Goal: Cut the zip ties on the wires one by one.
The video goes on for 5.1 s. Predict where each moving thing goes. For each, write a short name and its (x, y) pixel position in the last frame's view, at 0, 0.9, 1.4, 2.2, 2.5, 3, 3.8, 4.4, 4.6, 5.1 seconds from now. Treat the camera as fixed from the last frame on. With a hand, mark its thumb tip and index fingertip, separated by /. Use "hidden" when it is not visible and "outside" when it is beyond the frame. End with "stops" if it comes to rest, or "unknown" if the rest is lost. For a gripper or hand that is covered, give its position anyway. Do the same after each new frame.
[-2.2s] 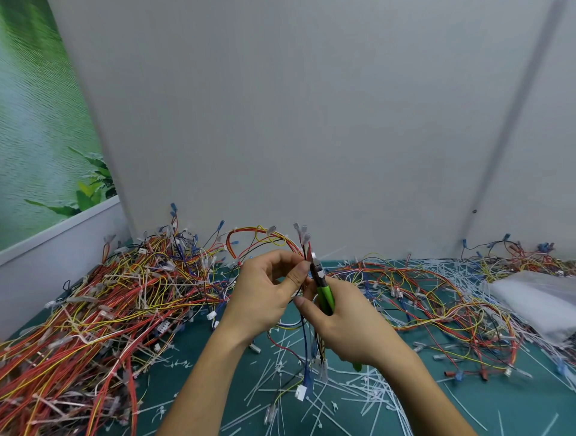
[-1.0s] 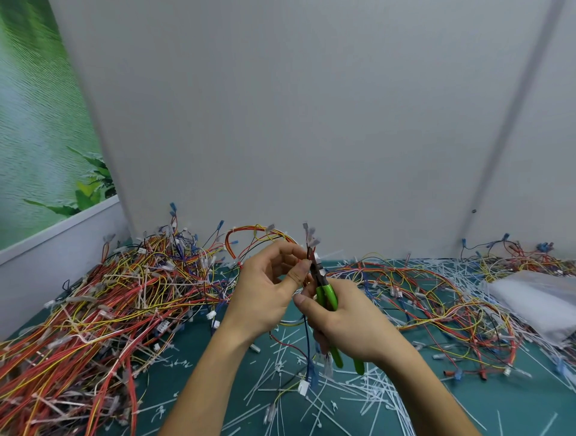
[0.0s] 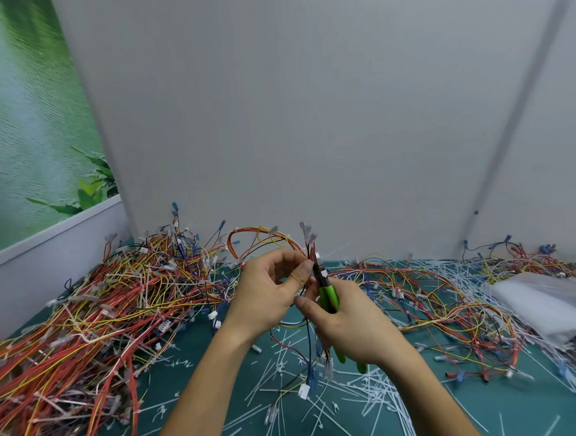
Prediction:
green-handled wire cutters: (328, 293) (329, 293) (328, 293) (330, 293) (329, 292) (326, 292) (358, 268) (361, 263) (364, 262) (347, 272)
multicolored wire harness: (297, 254) (297, 254) (297, 255) (297, 253) (296, 253) (294, 250) (293, 261) (302, 245) (306, 240) (301, 247)
left hand: (310, 265)/(309, 265) (308, 264)/(311, 266) (308, 266)/(312, 267) (312, 264)/(312, 264) (311, 263)/(312, 264) (304, 257)/(307, 257) (284, 244)/(290, 249) (265, 236)/(268, 233) (263, 239)/(271, 242) (287, 253)/(292, 252)
right hand: (296, 296)/(313, 308) (301, 290)/(319, 307) (300, 295)/(317, 310) (298, 297)/(312, 305) (299, 295)/(311, 304) (301, 292)/(315, 306) (326, 267)/(328, 275) (323, 263)/(327, 265) (329, 259)/(330, 261) (319, 274)/(318, 278)

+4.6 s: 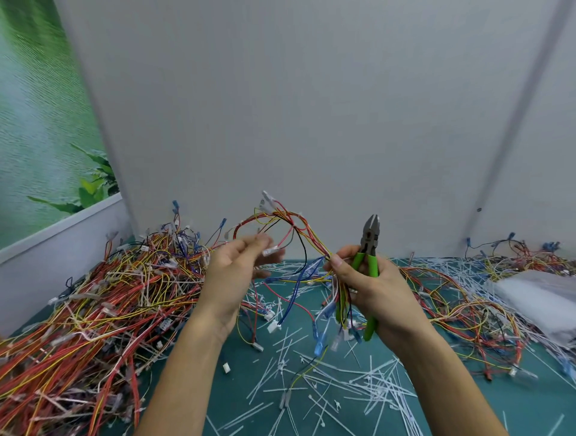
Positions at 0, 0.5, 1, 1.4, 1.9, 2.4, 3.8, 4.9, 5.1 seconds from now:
green-handled wire cutters: (366, 260) (349, 270) (368, 262) (345, 270) (377, 255) (349, 269) (358, 268) (367, 263) (376, 259)
multicolored wire harness: (308, 237) (303, 244) (306, 243) (289, 255) (279, 250) (296, 252) (292, 252) (293, 254) (297, 252)
left hand: (264, 236)/(273, 240) (289, 250)/(293, 249) (278, 241)/(272, 241) (312, 267)/(314, 268) (301, 258)/(297, 265) (316, 266)/(319, 273) (314, 270)/(316, 267) (328, 277)/(335, 258) (328, 269)/(328, 265)
right hand: (331, 256)/(332, 259) (321, 272)/(319, 276) (333, 260)/(334, 259) (324, 272)/(311, 267) (352, 247)/(346, 252) (315, 268)/(317, 276) (327, 256)/(324, 272) (338, 252)/(332, 264) (347, 249)/(342, 264)

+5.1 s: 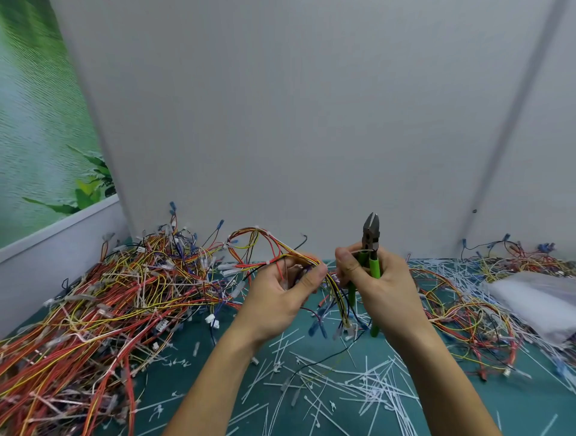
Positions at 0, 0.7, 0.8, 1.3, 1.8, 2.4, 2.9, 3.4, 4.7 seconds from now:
green-handled wire cutters: (370, 260) (361, 265) (352, 266) (327, 267) (316, 275) (310, 275) (312, 272) (315, 275) (316, 274)
multicolored wire harness: (292, 253) (279, 243) (271, 241) (258, 235) (260, 237) (258, 236) (265, 238) stops
left hand: (322, 270)/(322, 266) (294, 253)/(292, 253) (284, 248)/(280, 250) (267, 241)/(269, 234) (266, 241)/(260, 243) (264, 241)/(257, 243) (275, 243)/(267, 246) (281, 248)/(273, 251) (277, 252)/(271, 254)
right hand: (341, 250)/(337, 265) (354, 248)/(348, 265) (338, 259)/(331, 272) (340, 270)/(312, 272) (331, 300)/(303, 273) (319, 297)/(297, 273) (321, 295)/(298, 273) (324, 299)/(301, 294) (327, 300)/(309, 297)

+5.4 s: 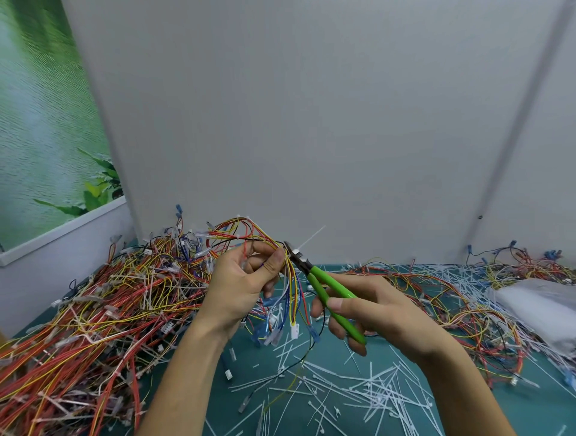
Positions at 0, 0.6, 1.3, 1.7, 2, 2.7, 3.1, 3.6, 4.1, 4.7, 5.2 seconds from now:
left hand: (283, 255)/(275, 258) (280, 253)/(273, 255) (282, 252)/(278, 249) (284, 252)/(279, 248) (285, 254)/(282, 250) (284, 251)/(283, 248) (282, 253)/(281, 250) (284, 255)/(283, 253) stops
right hand: (329, 305)/(309, 301) (327, 309)/(303, 278) (325, 309)/(302, 279) (322, 308)/(301, 272) (320, 310)/(300, 278) (325, 310)/(301, 281) (324, 312)/(299, 279) (327, 313)/(304, 289) (328, 317)/(303, 283) (326, 316)/(301, 281) (323, 317)/(301, 293)

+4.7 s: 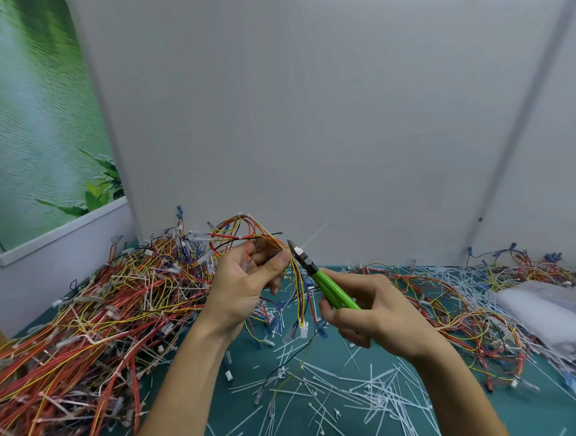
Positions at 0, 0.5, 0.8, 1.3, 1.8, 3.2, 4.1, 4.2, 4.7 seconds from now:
green-handled wire cutters: (324, 281) (324, 282) (324, 284) (324, 284) (322, 281) (323, 285) (329, 289) (328, 289) (374, 249)
right hand: (326, 317)/(302, 283) (324, 319)/(302, 294) (329, 316)/(318, 310) (324, 318)/(306, 299) (316, 310)/(308, 298) (319, 316)/(311, 304) (326, 320)/(327, 316) (327, 319)/(324, 314) (354, 273)/(348, 246)

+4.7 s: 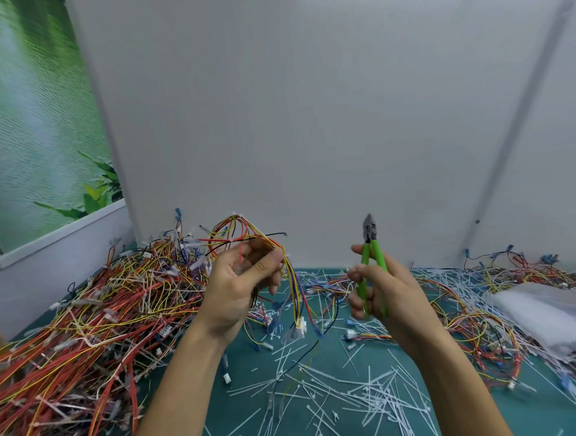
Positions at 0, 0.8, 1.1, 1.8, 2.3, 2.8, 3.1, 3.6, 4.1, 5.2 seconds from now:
green-handled wire cutters: (372, 252) (355, 252) (339, 259) (329, 265) (328, 261) (345, 255) (341, 260) (351, 259) (362, 251) (333, 287)
multicolored wire harness: (273, 245) (263, 276) (276, 291) (293, 321) (298, 321) (298, 325) (300, 324) (306, 327) (304, 326) (284, 320)
left hand: (284, 255)/(281, 255) (277, 272)/(261, 300) (280, 287)/(246, 328) (313, 277)/(314, 299) (311, 280)/(317, 306) (319, 273)/(324, 298) (313, 270)/(327, 294) (325, 273)/(327, 301) (325, 270)/(327, 282) (295, 252)/(296, 269)
right hand: (351, 275)/(346, 249) (357, 287)/(321, 264) (338, 295)/(314, 270) (317, 294)/(310, 266) (315, 291)/(306, 262) (323, 266)/(321, 261) (321, 269)/(320, 261) (327, 270)/(328, 256) (338, 261)/(339, 249) (325, 303)/(315, 301)

